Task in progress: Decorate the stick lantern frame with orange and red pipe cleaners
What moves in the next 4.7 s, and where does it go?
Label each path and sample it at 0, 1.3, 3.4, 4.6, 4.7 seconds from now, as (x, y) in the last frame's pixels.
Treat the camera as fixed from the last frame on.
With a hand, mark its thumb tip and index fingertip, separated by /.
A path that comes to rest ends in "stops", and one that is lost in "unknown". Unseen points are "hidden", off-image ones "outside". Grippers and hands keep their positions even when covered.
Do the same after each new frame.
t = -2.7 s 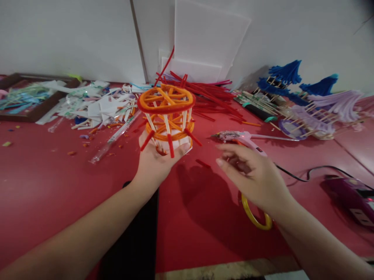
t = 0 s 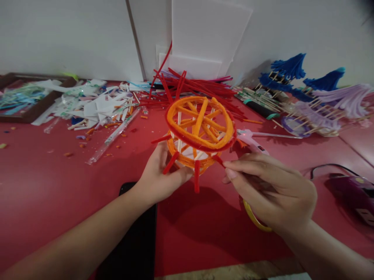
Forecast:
orange stick lantern frame: (197, 137) (203, 141) (143, 137) (148, 131) (148, 131)
bunch of long red pipe cleaners: hidden hidden hidden (240, 74) (232, 128)
left hand: (194, 170)/(182, 146) (198, 175)/(187, 152) (145, 158)/(138, 148) (164, 236)/(173, 205) (176, 209)/(199, 207)
right hand: (231, 173)/(223, 168) (230, 174)/(224, 174) (170, 107)/(175, 103) (261, 108)/(264, 127) (262, 142)/(256, 160)

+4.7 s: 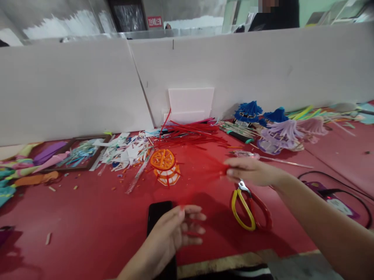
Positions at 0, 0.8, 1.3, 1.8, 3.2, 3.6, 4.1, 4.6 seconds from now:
bunch of long red pipe cleaners: (210, 163) (196, 206) (192, 208) (193, 209) (192, 214) (194, 214) (193, 204) (190, 214)
left hand: (187, 210)/(200, 210) (205, 185)/(208, 193) (202, 178)/(202, 191) (205, 181)/(206, 192) (206, 188)/(216, 196) (207, 185)/(213, 196) (206, 186)/(205, 187) (205, 184)/(204, 191)
right hand: (223, 170)/(227, 179) (204, 169)/(199, 171) (201, 178)/(201, 182) (203, 175)/(203, 179) (204, 181)/(199, 177) (205, 181)/(202, 179) (206, 178)/(207, 181) (202, 172)/(199, 171)

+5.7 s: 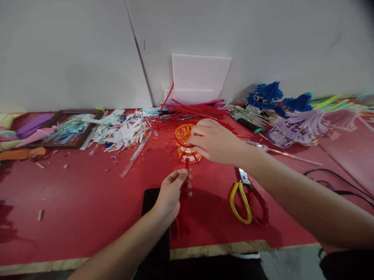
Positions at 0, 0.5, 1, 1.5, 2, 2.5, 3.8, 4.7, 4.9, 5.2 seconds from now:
scissors with yellow and red handles: (246, 192) (246, 192) (246, 192) (246, 192) (259, 202) (245, 183) (234, 177) (232, 178) stops
right hand: (193, 146)/(191, 145) (195, 150)/(192, 149) (215, 152)/(213, 148) (249, 202)/(255, 204) (249, 208)/(261, 204) (233, 186)/(251, 186) (225, 177)/(242, 179) (224, 182)/(241, 181) stops

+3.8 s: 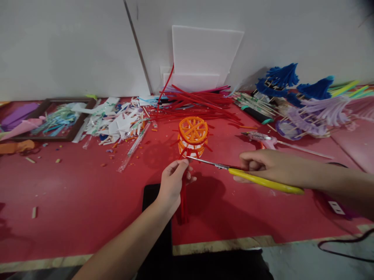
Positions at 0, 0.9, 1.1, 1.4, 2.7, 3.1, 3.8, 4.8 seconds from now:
orange stick lantern frame: (193, 137) (193, 137) (193, 137) (193, 137) (159, 135) (148, 135) stops
bunch of long red pipe cleaners: (184, 193) (183, 193) (183, 193) (182, 193) (193, 206) (193, 206) (183, 203) (179, 209)
scissors with yellow and red handles: (243, 173) (241, 174) (239, 174) (238, 176) (264, 208) (259, 205) (250, 204) (236, 196)
left hand: (190, 159)/(189, 165) (190, 160)/(188, 166) (191, 160)/(188, 166) (190, 160)/(188, 165) (171, 142)/(145, 114) (156, 142)/(124, 112) (197, 169)/(196, 178) (200, 177)/(200, 183)
right hand: (233, 173)/(251, 175) (231, 179)/(249, 177) (230, 179)/(249, 176) (232, 178)/(247, 176) (253, 211)/(273, 210) (246, 208)/(266, 207) (241, 204)/(257, 205) (234, 208)/(253, 214)

